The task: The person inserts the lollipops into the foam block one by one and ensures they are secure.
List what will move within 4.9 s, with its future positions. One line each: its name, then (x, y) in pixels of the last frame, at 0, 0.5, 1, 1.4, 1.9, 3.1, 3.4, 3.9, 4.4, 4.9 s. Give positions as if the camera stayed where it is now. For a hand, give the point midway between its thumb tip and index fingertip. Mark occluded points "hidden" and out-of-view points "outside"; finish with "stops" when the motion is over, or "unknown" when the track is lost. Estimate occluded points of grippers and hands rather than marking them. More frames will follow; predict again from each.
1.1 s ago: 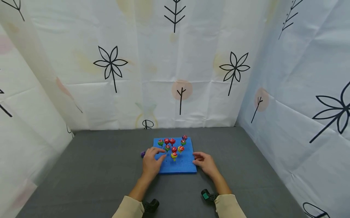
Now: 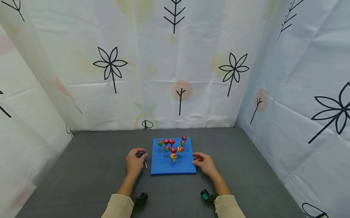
purple lollipop: (143, 156) (144, 155) (143, 155) (142, 155) (142, 158) (144, 154) (148, 155) (154, 155) (158, 155) (162, 154)
left hand: (145, 153) (142, 154) (142, 155) (141, 155) (141, 157) (142, 154) (146, 155) (152, 156) (156, 156) (162, 155)

